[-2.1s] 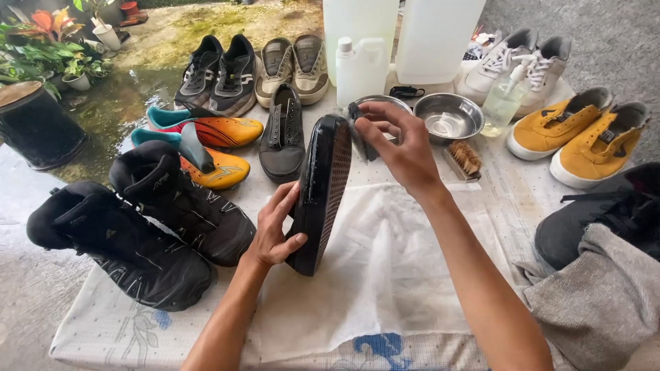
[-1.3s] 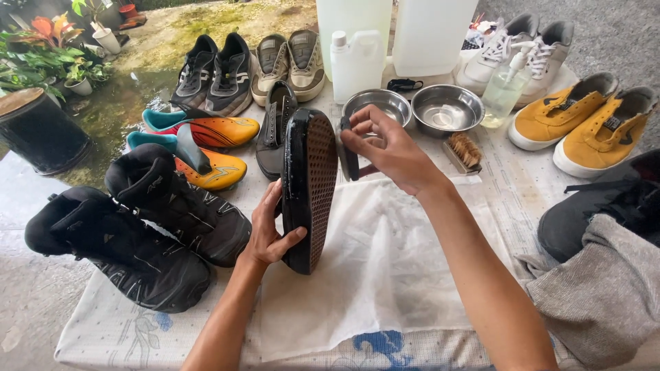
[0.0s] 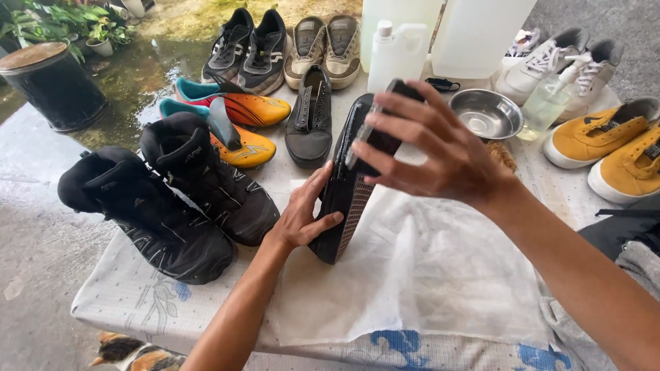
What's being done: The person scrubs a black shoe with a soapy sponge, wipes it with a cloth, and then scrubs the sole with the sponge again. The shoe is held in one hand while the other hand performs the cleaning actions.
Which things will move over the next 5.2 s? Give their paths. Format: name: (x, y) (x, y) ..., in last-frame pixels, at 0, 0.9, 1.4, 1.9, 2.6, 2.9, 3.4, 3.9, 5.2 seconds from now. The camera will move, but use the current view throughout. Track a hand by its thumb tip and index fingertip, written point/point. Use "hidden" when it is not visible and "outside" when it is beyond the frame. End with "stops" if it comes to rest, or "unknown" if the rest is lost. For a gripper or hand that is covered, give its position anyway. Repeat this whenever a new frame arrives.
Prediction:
black laceless canvas sneaker: (345, 185) (355, 182) (358, 186) (363, 187) (394, 207) (399, 207) (404, 206) (407, 210) (417, 218)
small black scrubbing sponge: (384, 126) (388, 130) (396, 137) (404, 105) (428, 151) (429, 142) (434, 132) (435, 143) (430, 95)
left hand: (339, 213)/(332, 163) (345, 218)/(343, 169) (348, 223)/(347, 175) (351, 226)/(349, 183) (368, 241)/(382, 224) (370, 239)/(385, 223) (371, 248)/(390, 229) (370, 253)/(389, 237) (370, 242)/(413, 239)
right hand: (361, 171)/(358, 147) (375, 159)/(366, 149) (385, 179)/(382, 135) (413, 116)/(409, 81) (454, 166)/(420, 140) (453, 147)/(420, 133) (457, 129)/(422, 125) (480, 125)/(417, 135) (418, 100)/(426, 90)

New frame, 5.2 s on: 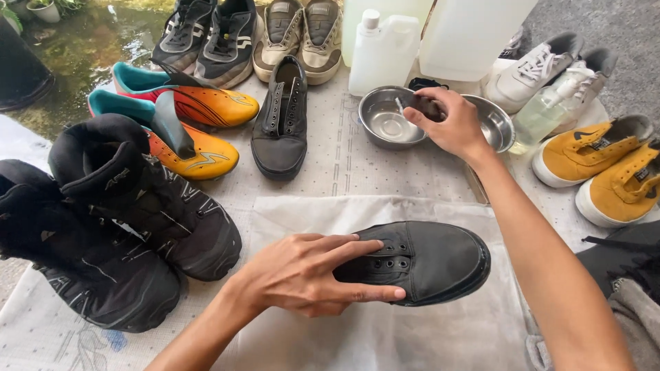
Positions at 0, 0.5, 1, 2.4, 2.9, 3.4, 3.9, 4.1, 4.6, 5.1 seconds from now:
black laceless canvas sneaker: (402, 264) (403, 262) (392, 248) (388, 306) (385, 312) (386, 293) (384, 278) (381, 271) (366, 236) (340, 186)
small black scrubbing sponge: (421, 108) (389, 118) (391, 127) stops
grey wiping cloth: (634, 325) (634, 325) (634, 325) (624, 313) (513, 321) (488, 301) (477, 305) (482, 308) (434, 305) (362, 235)
left hand: (346, 287)/(397, 294) (344, 288)/(393, 294) (341, 272)/(378, 273) (387, 346)/(371, 316) (367, 338)/(378, 347) (343, 263)/(390, 303) (345, 279)/(368, 264) (341, 290)/(365, 252) (345, 272)/(351, 218) (336, 242)/(316, 181)
right hand: (405, 111)/(414, 97) (377, 131)/(389, 113) (444, 123)/(459, 119) outside (462, 320)/(394, 263) (440, 261)/(400, 242) (412, 218)/(380, 217) (429, 223)/(400, 228) (492, 299)/(424, 240) (352, 261)/(345, 236)

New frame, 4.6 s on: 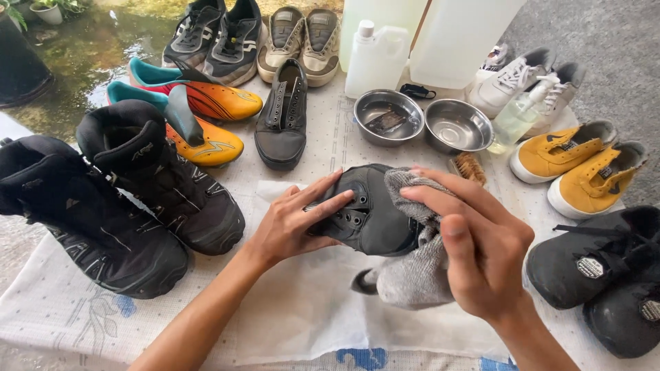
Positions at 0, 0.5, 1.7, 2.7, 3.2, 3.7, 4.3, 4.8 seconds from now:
black laceless canvas sneaker: (361, 209) (339, 164) (327, 157) (352, 203) (348, 194) (348, 188) (313, 164) (311, 130)
grey wiping cloth: (418, 253) (352, 204) (382, 201) (401, 213) (375, 231) (362, 209) (353, 250) (365, 232)
left hand: (342, 241)/(348, 193) (334, 215)/(319, 159) (330, 187)/(306, 130) (356, 218)/(352, 175) (340, 206)/(341, 169) (337, 204)/(339, 163) (311, 170)/(298, 141) (298, 139)/(285, 111)
right hand: (457, 218)/(409, 192) (350, 216)/(345, 196) (408, 195)/(410, 169) (416, 209)/(409, 186) (366, 242)/(343, 234) (355, 224)/(343, 203) (359, 258)/(342, 250) (379, 254)/(360, 259)

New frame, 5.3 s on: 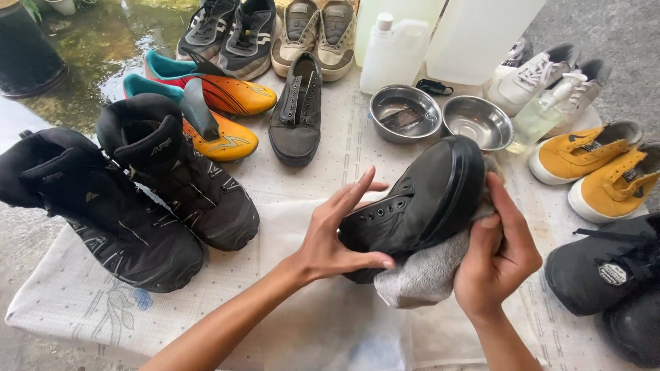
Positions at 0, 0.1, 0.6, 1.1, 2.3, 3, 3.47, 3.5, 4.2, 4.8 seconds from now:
black laceless canvas sneaker: (415, 208) (415, 211) (407, 224) (403, 241) (400, 225) (397, 225) (399, 250) (396, 251) (408, 262) (414, 255)
grey wiping cloth: (433, 266) (435, 270) (533, 242) (478, 240) (487, 222) (449, 216) (444, 251) (440, 252) (461, 284) (472, 264)
left hand: (391, 269)/(369, 170) (384, 281)/(373, 167) (423, 292)/(362, 179) (362, 291)/(332, 182) (366, 236)/(335, 175) (387, 251)/(345, 189) (384, 248)/(345, 202) (384, 248)/(344, 203) (391, 263)/(360, 228) (374, 262)/(355, 236)
right hand: (490, 213)/(498, 183) (488, 224)/(495, 192) (631, 285)/outside (503, 218)/(481, 185) (531, 228)/(556, 195) (398, 224)/(389, 210) (441, 209)/(433, 183) (439, 212)/(431, 184) (421, 216)/(422, 213) (518, 189)/(504, 168)

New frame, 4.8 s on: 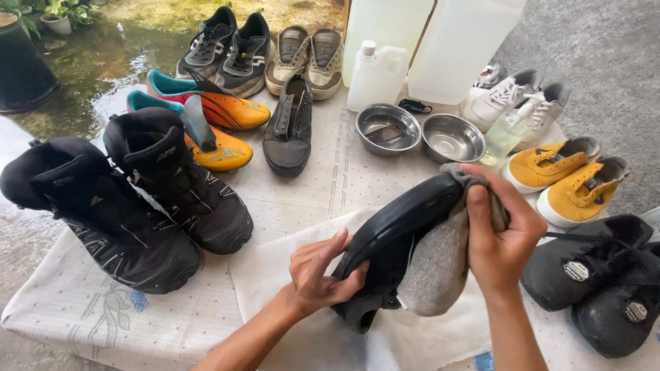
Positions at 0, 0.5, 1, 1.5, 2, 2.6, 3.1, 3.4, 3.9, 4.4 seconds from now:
black laceless canvas sneaker: (394, 247) (383, 249) (350, 215) (386, 223) (366, 214) (378, 239) (388, 220) (382, 223) (362, 215) (365, 221)
grey wiping cloth: (443, 253) (416, 293) (424, 317) (419, 292) (443, 267) (450, 265) (441, 280) (448, 282) (464, 284) (439, 268)
left hand: (360, 258)/(342, 232) (345, 248)/(323, 213) (315, 206)/(296, 168) (343, 205)/(329, 166) (337, 188)/(331, 166) (364, 208)/(366, 179) (364, 260)/(380, 193) (353, 242)/(369, 194) (336, 232)/(349, 172) (341, 223)/(357, 189)
right hand: (477, 186)/(467, 171) (443, 232)/(447, 218) (396, 262)/(390, 218) (384, 240)/(402, 247) (434, 233)/(432, 192) (432, 245)/(411, 179) (424, 225)/(420, 197) (427, 226)/(426, 205) (445, 221)/(435, 185) (428, 196)/(410, 198)

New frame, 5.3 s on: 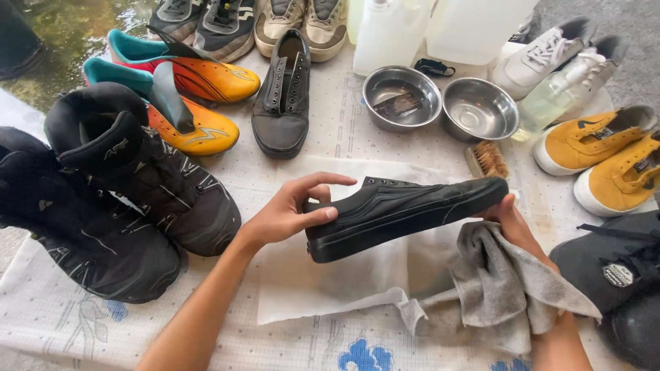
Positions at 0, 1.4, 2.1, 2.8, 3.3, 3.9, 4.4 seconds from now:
black laceless canvas sneaker: (402, 214) (363, 237) (354, 231) (350, 229) (351, 228) (355, 221) (355, 210)
small black scrubbing sponge: (397, 105) (397, 105) (397, 105) (392, 107) (398, 89) (397, 83) (413, 62)
grey wiping cloth: (505, 289) (483, 311) (560, 304) hidden hidden hidden hidden
left hand: (334, 212)/(352, 183) (358, 233)/(377, 205) (358, 230)/(370, 210) (357, 229)/(368, 206) (359, 228)/(369, 205) (355, 221)/(369, 203) (352, 211)/(362, 192)
right hand: (513, 195)/(464, 196) (463, 216)/(426, 211) (516, 227)/(511, 200) (405, 117)/(395, 100) (398, 100)/(399, 83) (393, 99)/(399, 68) (410, 81)/(414, 46)

